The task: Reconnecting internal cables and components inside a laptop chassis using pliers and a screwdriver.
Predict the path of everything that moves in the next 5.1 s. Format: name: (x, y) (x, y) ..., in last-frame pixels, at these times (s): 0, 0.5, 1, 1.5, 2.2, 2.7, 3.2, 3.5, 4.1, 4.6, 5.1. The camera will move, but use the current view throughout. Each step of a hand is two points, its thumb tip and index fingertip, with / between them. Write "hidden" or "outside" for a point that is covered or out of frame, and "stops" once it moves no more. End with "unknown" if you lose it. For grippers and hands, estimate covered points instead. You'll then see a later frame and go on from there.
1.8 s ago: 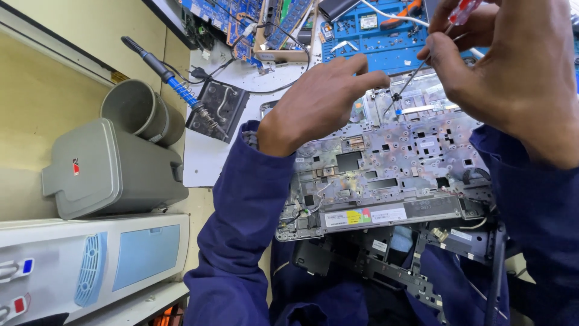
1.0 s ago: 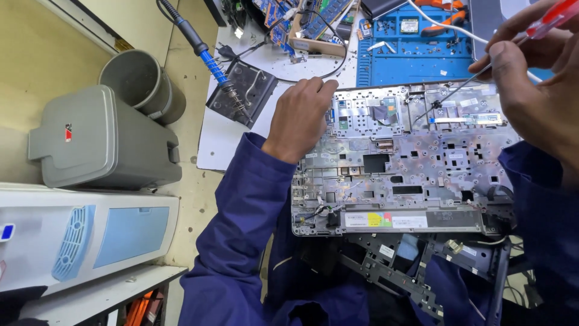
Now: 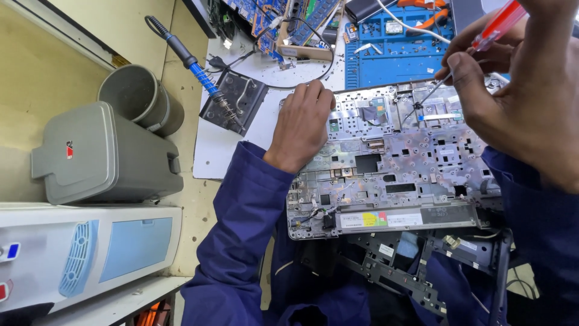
red-handled screwdriver: (466, 54) (470, 53) (467, 55) (470, 58) (463, 63) (461, 65) (476, 58) (445, 55) (357, 79) (364, 87) (367, 98)
left hand: (312, 110)/(327, 110) (317, 108)/(326, 108) (309, 107)/(328, 102) (323, 104)/(346, 99) (317, 114)/(333, 110) (321, 115)/(332, 112) (320, 110)/(332, 103) (320, 111)/(327, 95) (325, 102)/(324, 97) (330, 99)/(327, 95) (333, 109)/(324, 101)
right hand: (457, 51)/outside (456, 48)/(486, 17) (455, 51)/(487, 23) (457, 63)/(487, 3) (452, 66)/(476, 15) (450, 67)/(477, 19) (453, 60)/(471, 26) (424, 79)/(430, 25) (381, 97)/(363, 78) (384, 105)/(367, 83) (390, 116)/(369, 89)

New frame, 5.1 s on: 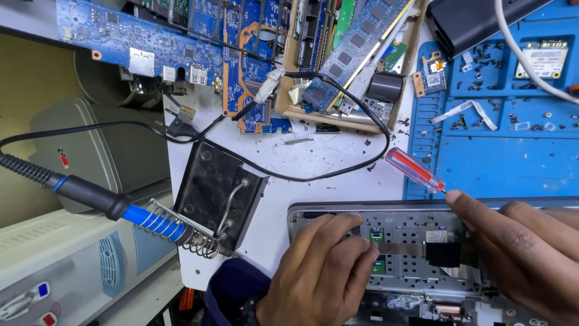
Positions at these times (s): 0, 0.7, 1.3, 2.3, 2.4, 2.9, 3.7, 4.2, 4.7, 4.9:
red-handled screwdriver: (442, 189) (440, 190) (437, 189) (429, 181) stops
left hand: (380, 254)/(364, 245) (377, 254)/(369, 238) (378, 253)/(374, 243) (374, 245)/(379, 238) (376, 247)/(380, 243) (386, 263)/(389, 247) (375, 234)/(379, 226) (380, 237)/(394, 233) (377, 237)/(385, 239) (370, 241)/(380, 233)
right hand: (482, 233)/(450, 186) (483, 233)/(449, 189) (484, 233)/(448, 194) (473, 227)/(446, 194) (473, 226)/(446, 193) (471, 228)/(446, 195) stops

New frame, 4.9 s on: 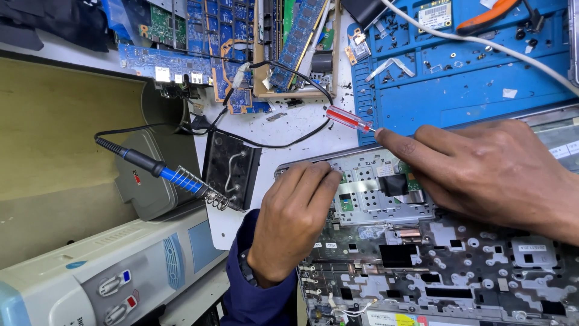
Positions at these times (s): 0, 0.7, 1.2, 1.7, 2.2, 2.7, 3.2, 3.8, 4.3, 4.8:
red-handled screwdriver: (373, 129) (373, 130) (373, 129) (372, 129) (377, 130) (380, 129) (381, 128) stops
left hand: (331, 181)/(334, 171) (331, 177)/(339, 168) (328, 167)/(337, 172) (327, 174)/(338, 166) (323, 177)/(333, 173) (337, 208)/(341, 204) (342, 206)/(345, 205) (318, 196)/(318, 184) (305, 200)/(324, 190) (325, 182)/(333, 191)

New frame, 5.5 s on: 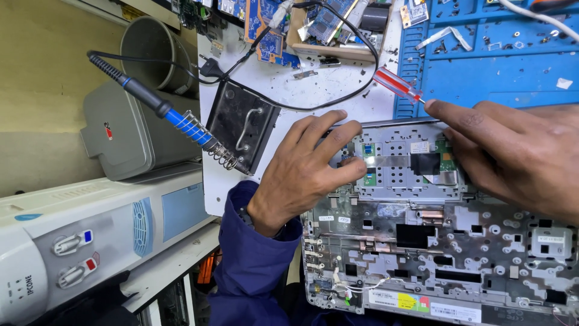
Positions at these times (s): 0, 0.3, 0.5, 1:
left hand: (353, 152)/(356, 163) (334, 141)/(349, 142) (343, 163)/(342, 155) (350, 172)/(354, 164)

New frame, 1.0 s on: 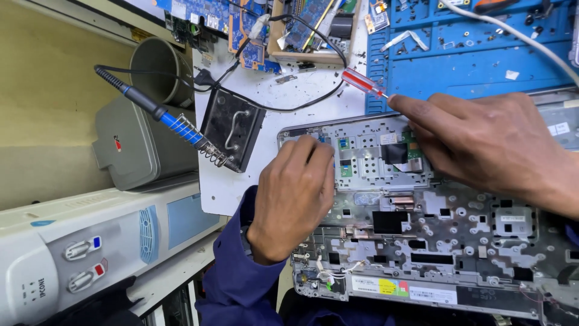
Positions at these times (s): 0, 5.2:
red-handled screwdriver: (385, 95) (510, 314)
left hand: (326, 163)/(329, 156) (345, 223)/(348, 214)
right hand: (417, 135)/(395, 102) (542, 311)/(530, 270)

